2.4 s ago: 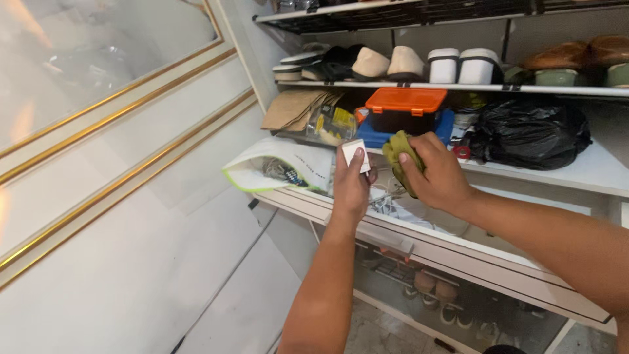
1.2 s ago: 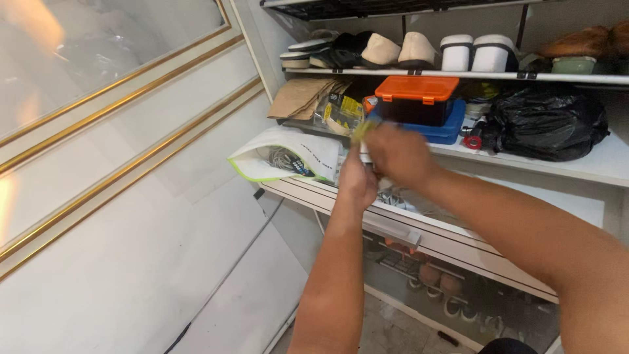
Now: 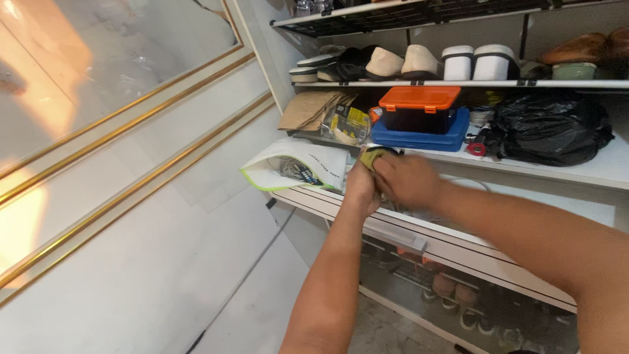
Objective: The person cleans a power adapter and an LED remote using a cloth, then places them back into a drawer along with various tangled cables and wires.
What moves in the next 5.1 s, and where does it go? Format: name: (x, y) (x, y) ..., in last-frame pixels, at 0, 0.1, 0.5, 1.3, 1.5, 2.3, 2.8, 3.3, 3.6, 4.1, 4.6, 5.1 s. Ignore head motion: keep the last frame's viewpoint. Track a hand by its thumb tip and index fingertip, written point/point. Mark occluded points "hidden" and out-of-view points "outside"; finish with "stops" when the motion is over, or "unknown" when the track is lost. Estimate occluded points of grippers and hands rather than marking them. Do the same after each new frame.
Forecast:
olive green cloth: (374, 159) (382, 139) (379, 143) (369, 149) (371, 150) (377, 150) (395, 168) (390, 151) (386, 169) (356, 165) (360, 143) (369, 156)
white power adapter: hidden (377, 162) (375, 161) (367, 164) (372, 169) (372, 165) (372, 158) (387, 170) (363, 154) (359, 161) (353, 169) (353, 157)
left hand: (362, 153)/(382, 154) (369, 147)/(386, 154) (363, 146)/(382, 150) (352, 153)/(370, 147) (358, 152)/(376, 150) (359, 149)/(376, 149) (358, 144)/(377, 148) (387, 158)/(383, 163) (348, 144)/(368, 145) (365, 184)/(358, 151) (365, 176)/(356, 154) (359, 164)/(350, 155)
right hand: (378, 178)/(381, 166) (383, 168)/(383, 162) (382, 156)/(388, 149) (371, 155)/(375, 152) (368, 157)/(372, 153) (375, 156)/(376, 152) (385, 155)/(394, 158) (386, 151)/(386, 148) (385, 152)/(388, 156) (364, 171)/(366, 165) (363, 155)/(367, 150) (365, 145)/(362, 141)

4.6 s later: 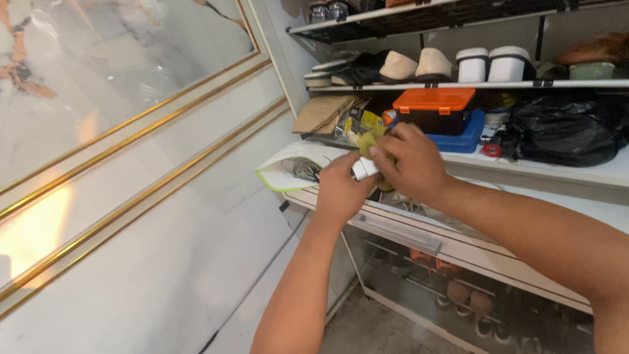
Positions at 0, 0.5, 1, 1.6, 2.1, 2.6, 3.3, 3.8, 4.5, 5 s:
olive green cloth: (371, 145) (379, 157) (371, 157) (365, 162) (360, 160) (376, 180) (371, 177) (389, 189) (371, 172) (363, 156)
white power adapter: (364, 169) (363, 158) (355, 164) (359, 179) (357, 180) (353, 182) (359, 177) stops
left hand: (376, 176)/(366, 155) (369, 165)/(361, 156) (336, 160)/(358, 152) (347, 160)/(361, 168) (347, 167)/(359, 170) (343, 171)/(354, 172) (347, 167)/(352, 171) (349, 166)/(355, 176) (341, 163)/(345, 173) (346, 162)/(354, 170)
right hand: (373, 155)/(377, 151) (375, 146)/(372, 142) (366, 163)/(371, 156) (369, 167)/(363, 148) (366, 173)/(356, 157) (364, 171)/(368, 166) (368, 172)/(368, 162) (373, 157)/(372, 159) (371, 179)/(368, 162) (377, 179)/(362, 164)

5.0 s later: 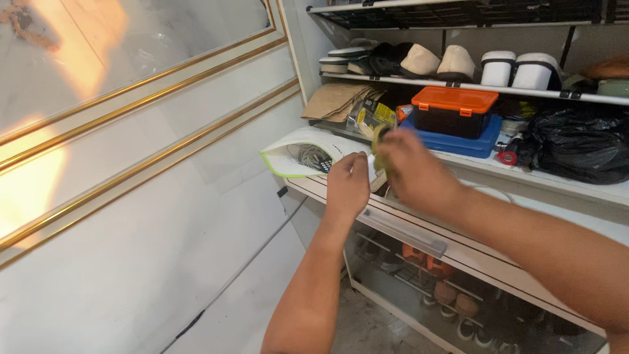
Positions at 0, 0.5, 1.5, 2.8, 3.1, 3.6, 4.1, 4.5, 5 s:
olive green cloth: (381, 149) (381, 153) (389, 165) (379, 178) (390, 150) (370, 161) (360, 170) (379, 181) (383, 184)
white power adapter: (371, 167) (369, 167) (374, 161) (347, 164) (354, 150) (359, 166) (364, 179) (366, 188) (372, 192)
left hand: (363, 154)/(368, 163) (358, 156)/(365, 164) (361, 152)/(367, 158) (359, 150)/(347, 142) (353, 151)/(352, 132) (341, 167)/(363, 157) (350, 177)/(366, 170) (353, 176)/(369, 176) (358, 179)/(373, 184)
right hand: (392, 176)/(379, 159) (400, 178)/(379, 163) (400, 173)/(380, 162) (382, 150)/(386, 151) (396, 131)/(392, 130) (374, 154)/(374, 145) (374, 180)/(376, 175) (374, 178)/(375, 178) (378, 179)/(382, 182)

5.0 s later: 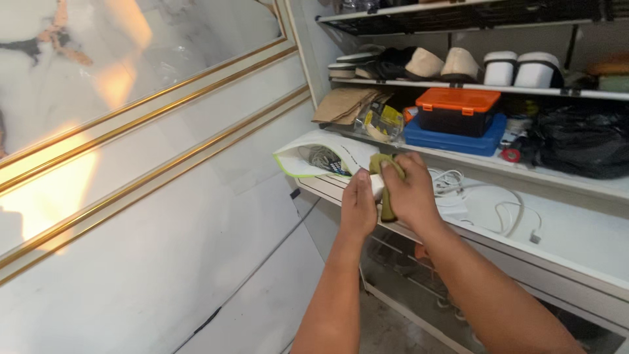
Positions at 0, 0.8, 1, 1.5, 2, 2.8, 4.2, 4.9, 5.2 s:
olive green cloth: (386, 177) (357, 172) (353, 175) (356, 177) (362, 168) (374, 182) (352, 161) (345, 191) (347, 182)
white power adapter: (376, 185) (351, 187) (345, 187) (326, 170) (344, 173) (341, 176) hidden hidden hidden
left hand: (362, 173)/(377, 178) (339, 173)/(359, 175) (325, 175)/(348, 170) (307, 169)/(335, 159) (339, 171)/(345, 159) (319, 169)/(338, 149) (334, 168)/(348, 148) (327, 183)/(334, 184) (318, 183)/(332, 171)
right hand: (381, 172)/(385, 175) (362, 177)/(368, 181) (356, 161)/(359, 162) (351, 176)/(354, 170) (366, 169)/(367, 155) (373, 180)/(377, 177) (355, 172)/(360, 161) (348, 189)/(352, 187) (347, 180)/(350, 173)

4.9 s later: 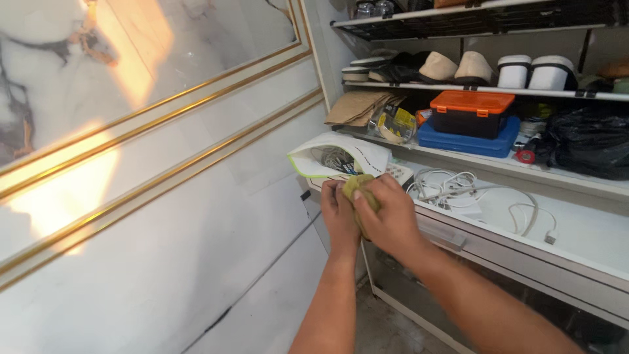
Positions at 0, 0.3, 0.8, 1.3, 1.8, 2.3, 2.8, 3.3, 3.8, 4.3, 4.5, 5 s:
olive green cloth: (359, 194) (362, 185) (356, 179) (351, 194) (343, 193) (377, 131) (382, 142) (395, 139) (458, 150) (462, 194) (478, 202) (470, 204)
white power adapter: hidden hidden hidden (344, 172) (332, 192) (333, 170) (338, 165) (343, 160) stops
left hand: (340, 185)/(346, 187) (331, 185)/(345, 174) (341, 188)/(359, 173) (332, 177)/(344, 158) (338, 191)/(337, 184) (337, 174)/(323, 162) (350, 160)/(342, 150) (351, 150)/(351, 148) (438, 170)/(439, 165) (419, 194)/(425, 182) (419, 200)/(426, 181) (417, 204)/(418, 188)
right hand: (362, 191)/(366, 190) (362, 183)/(365, 176) (365, 189)/(366, 171) (355, 204)/(357, 192) (343, 179)/(341, 179) (385, 116)/(385, 118) (380, 137)/(385, 130) (395, 132)/(399, 122) (468, 153)/(462, 146) (466, 200)/(462, 190) (479, 213)/(478, 204) (466, 225)/(457, 200)

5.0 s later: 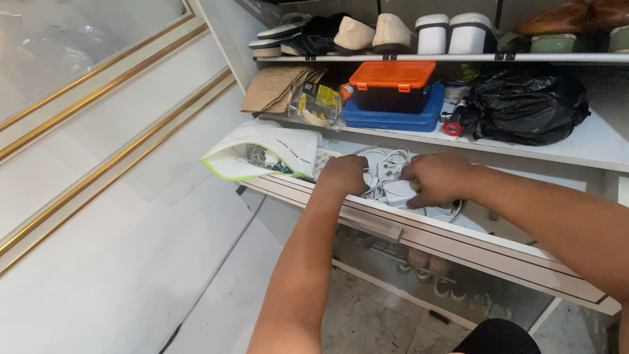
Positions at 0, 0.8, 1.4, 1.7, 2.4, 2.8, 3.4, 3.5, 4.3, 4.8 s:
olive green cloth: (416, 184) (425, 186) (433, 187) (437, 190) (411, 185) (305, 123) (328, 172) (325, 226) (306, 184) (316, 186)
white power adapter: (370, 179) (361, 146) (372, 147) (389, 153) (361, 115) (345, 138) (322, 172) (306, 179) (309, 179) (311, 180)
tangled white cables: (387, 175) (377, 177) (376, 185) (370, 187) (381, 229) (395, 288) stops
left hand: (364, 189)/(363, 169) (373, 157)/(358, 131) (370, 154)/(359, 126) (364, 152)/(364, 131) (329, 129)/(353, 96) (296, 141)/(337, 122) (297, 165)/(327, 153) (285, 159)/(319, 173) (317, 159)/(330, 165) (301, 166)/(317, 160)
right hand: (414, 209)/(403, 180) (416, 202)/(429, 173) (394, 155)/(398, 146) (403, 149)/(412, 155) (385, 120)/(391, 124) (307, 142)/(309, 136) (318, 131)/(326, 140) (303, 166)/(312, 172) (294, 187)/(309, 188) (299, 172)/(314, 168)

